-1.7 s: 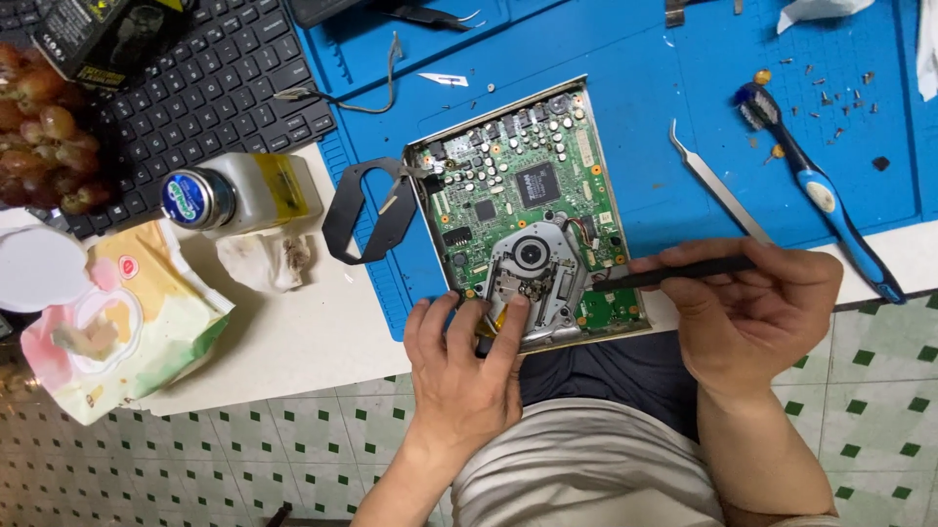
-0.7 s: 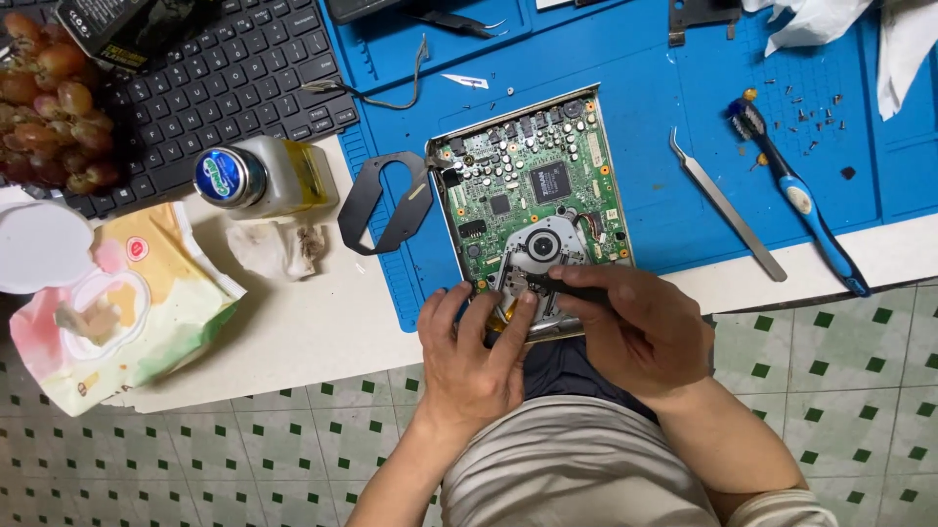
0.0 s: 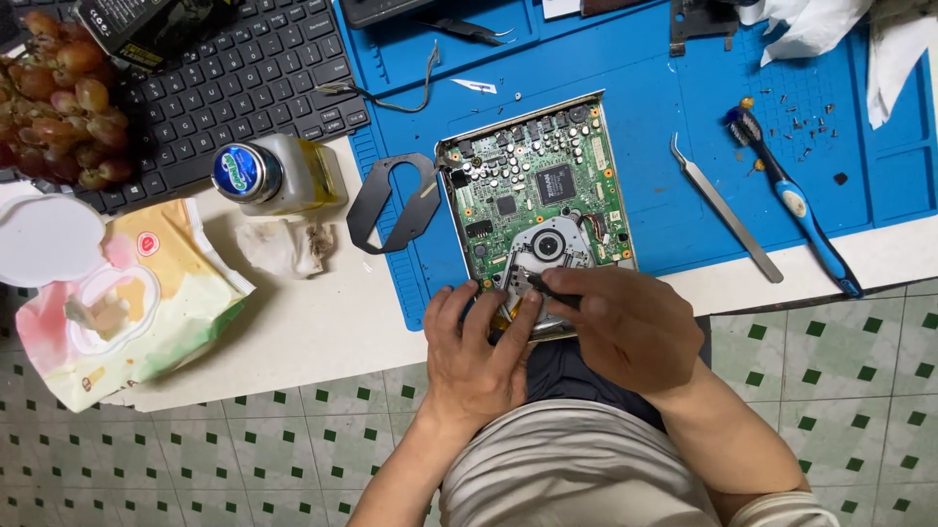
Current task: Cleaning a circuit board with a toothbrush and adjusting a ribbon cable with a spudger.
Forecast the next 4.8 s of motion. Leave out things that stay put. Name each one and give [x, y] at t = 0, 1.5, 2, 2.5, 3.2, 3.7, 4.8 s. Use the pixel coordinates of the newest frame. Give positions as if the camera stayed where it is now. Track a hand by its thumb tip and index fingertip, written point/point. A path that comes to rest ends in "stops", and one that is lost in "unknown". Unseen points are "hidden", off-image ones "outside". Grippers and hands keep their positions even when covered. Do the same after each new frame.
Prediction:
black spudger: [560, 294] [541, 290] [552, 273] [542, 288] [547, 279] [555, 280] [557, 279]
right hand: [567, 312]/[574, 305] [540, 294]/[525, 287] [524, 285]/[535, 265] [539, 292]/[535, 283] [534, 296]/[543, 265] [572, 294]/[545, 270] [578, 285]/[550, 275]

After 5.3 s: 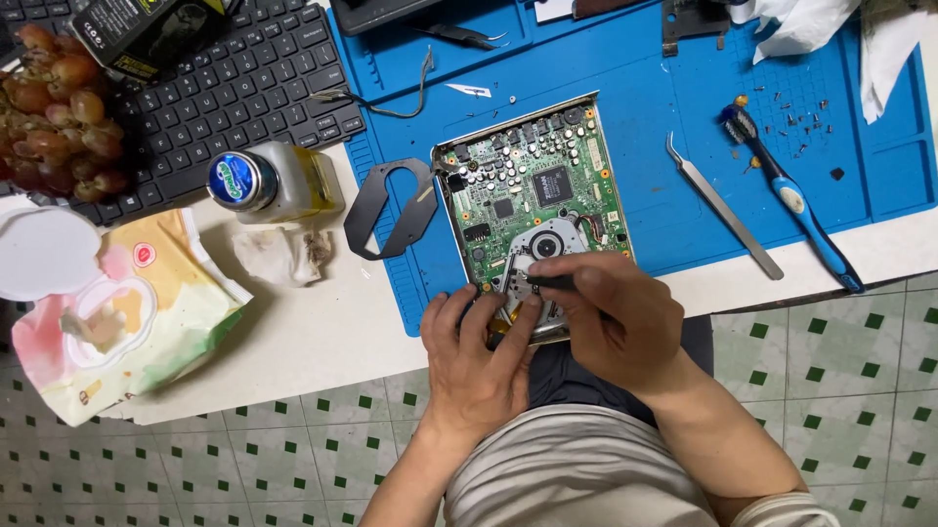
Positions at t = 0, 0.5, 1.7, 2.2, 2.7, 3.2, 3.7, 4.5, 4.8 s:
black spudger: [557, 281] [560, 281] [548, 284] [556, 281] [584, 276] [606, 260] [641, 252] [541, 286] [540, 280]
orange ribbon cable: [497, 326] [497, 326] [497, 326] [497, 326] [497, 326] [514, 316] [521, 305] hidden hidden
left hand: [526, 342]/[534, 302] [538, 343]/[541, 303] [532, 341]/[536, 305] [530, 342]/[536, 304] [537, 346]/[536, 306] [539, 315]/[524, 300] [514, 319]/[516, 322] [514, 357]/[517, 354] [514, 357]/[516, 352]
right hand: [558, 290]/[583, 275] [541, 296]/[572, 265] [568, 285]/[533, 276] [551, 291]/[581, 269] [568, 288]/[619, 259] [587, 283]/[656, 225] [615, 269]/[708, 220] [522, 301]/[532, 263] [523, 296]/[536, 269]

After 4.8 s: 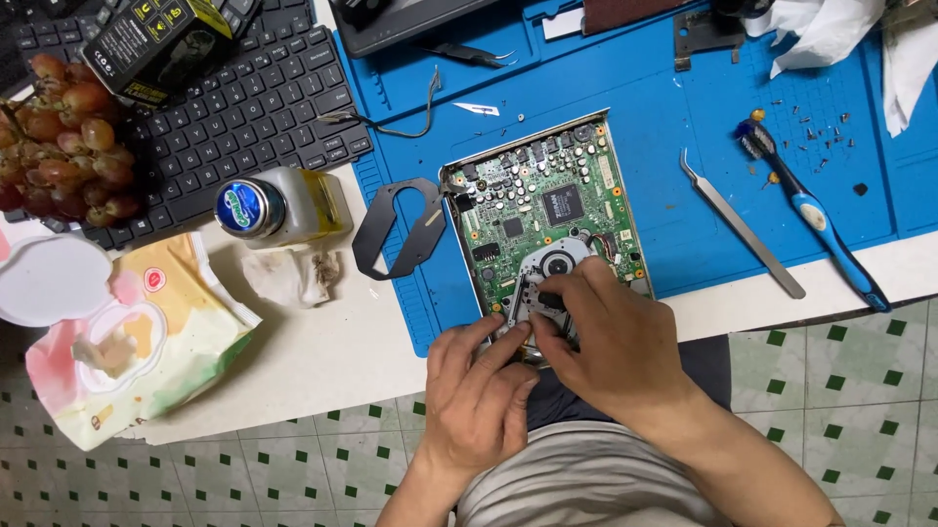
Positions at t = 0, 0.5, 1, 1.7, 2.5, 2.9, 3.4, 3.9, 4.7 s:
black spudger: [551, 300] [609, 304] [548, 307] [554, 308] hidden hidden hidden hidden hidden
silver optical disc mechanism: [548, 278] [556, 294] [548, 273] [546, 276] [543, 280] [550, 260] [548, 253] [547, 286] [547, 287]
orange ribbon cable: hidden [536, 316] [527, 329] [530, 325] [520, 356] stops
left hand: [527, 384]/[528, 376] [531, 378]/[531, 376] [527, 358]/[528, 355] [526, 380]/[530, 370] [515, 421]/[513, 410] [510, 419]/[510, 405] [509, 418]/[512, 403] [519, 416]/[521, 404] [521, 414]/[520, 406]
right hand: [534, 316]/[547, 289] [613, 311]/[584, 272] [539, 312]/[537, 278] [555, 315]/[536, 285] [565, 323]/[535, 328] [552, 316]/[539, 326] [540, 327]/[524, 331] [543, 337]/[548, 307] [561, 319]/[570, 346]

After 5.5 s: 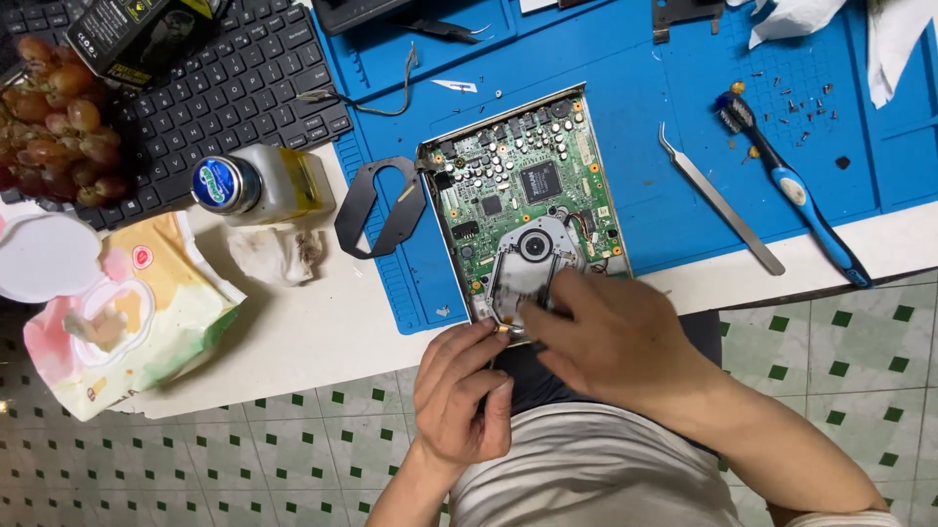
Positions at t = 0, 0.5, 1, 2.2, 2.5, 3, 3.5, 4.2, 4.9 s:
black spudger: [539, 347] [540, 352] [541, 358] [545, 361] [570, 333] [613, 286] [656, 238] [677, 183] [677, 183]
orange ribbon cable: [506, 328] [507, 305] [496, 337] [496, 332] [497, 335] [502, 335] [502, 339] [498, 339] [485, 328]
left hand: [502, 388]/[505, 380] [495, 379]/[494, 372] [489, 367]/[490, 365] [490, 369]/[481, 364] [493, 366]/[482, 367] [495, 372]/[483, 373] [484, 355]/[475, 357] [468, 342]/[464, 347] [474, 335]/[470, 346]
right hand: [546, 332]/[525, 310] [553, 309]/[532, 279] [524, 344]/[527, 307] [514, 380]/[526, 305] [515, 377]/[528, 305] [593, 361]/[559, 330] [709, 245]/[672, 189] [537, 308]/[546, 284] [511, 306]/[525, 293]

